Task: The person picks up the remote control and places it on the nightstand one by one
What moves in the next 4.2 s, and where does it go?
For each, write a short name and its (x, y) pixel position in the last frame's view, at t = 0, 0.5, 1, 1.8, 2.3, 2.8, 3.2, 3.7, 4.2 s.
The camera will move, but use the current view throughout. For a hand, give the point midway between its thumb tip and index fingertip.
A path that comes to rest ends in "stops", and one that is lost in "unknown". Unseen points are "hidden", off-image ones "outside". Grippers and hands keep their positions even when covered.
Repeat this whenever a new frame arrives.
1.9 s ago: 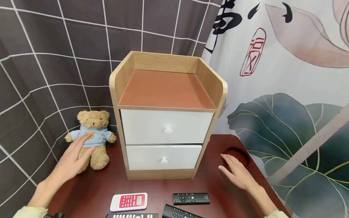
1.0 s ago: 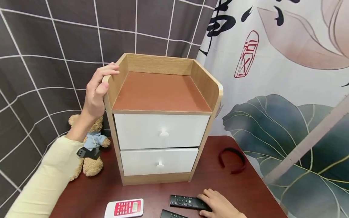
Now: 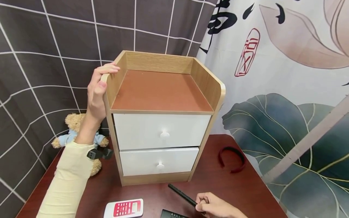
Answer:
short black remote control: (187, 198) (191, 174) (200, 91) (192, 94) stops
right hand: (202, 211) (210, 190) (212, 115) (197, 103) (202, 125) (201, 178) (198, 211) outside outside

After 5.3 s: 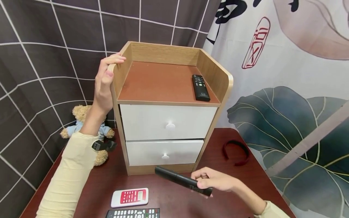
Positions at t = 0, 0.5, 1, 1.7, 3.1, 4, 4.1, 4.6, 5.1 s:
long black remote control with small buttons: (183, 180) (185, 131) (174, 66) (176, 83) (180, 87) stops
black remote control with white and colored buttons: (133, 214) (133, 214) (133, 214) (133, 214) (133, 214) (131, 216) (131, 215) outside (128, 216)
right hand: (199, 190) (204, 147) (183, 82) (181, 89) (169, 179) (154, 217) (155, 217) outside outside

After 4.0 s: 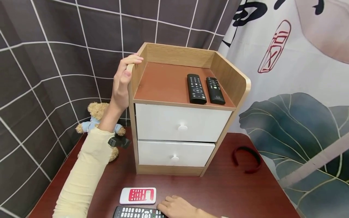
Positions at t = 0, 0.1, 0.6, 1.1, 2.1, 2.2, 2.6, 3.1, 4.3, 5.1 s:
black remote control with white and colored buttons: (140, 213) (140, 213) (129, 216) (137, 213) (159, 157) (161, 155) (180, 103) (168, 64) (171, 88) (171, 88)
right hand: (162, 217) (163, 217) outside outside (189, 172) (191, 167) (205, 133) (183, 90) (184, 109) (159, 186)

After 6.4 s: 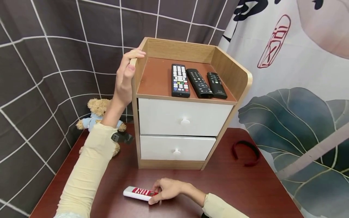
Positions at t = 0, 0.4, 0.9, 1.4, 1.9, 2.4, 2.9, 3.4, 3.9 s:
white and red calculator: (141, 194) (146, 199) (150, 188) (154, 163) (174, 69) (161, 53) (146, 74) (151, 76) (155, 78)
right hand: (153, 202) (160, 203) (165, 191) (176, 167) (190, 92) (171, 69) (150, 81) (152, 84) (157, 95)

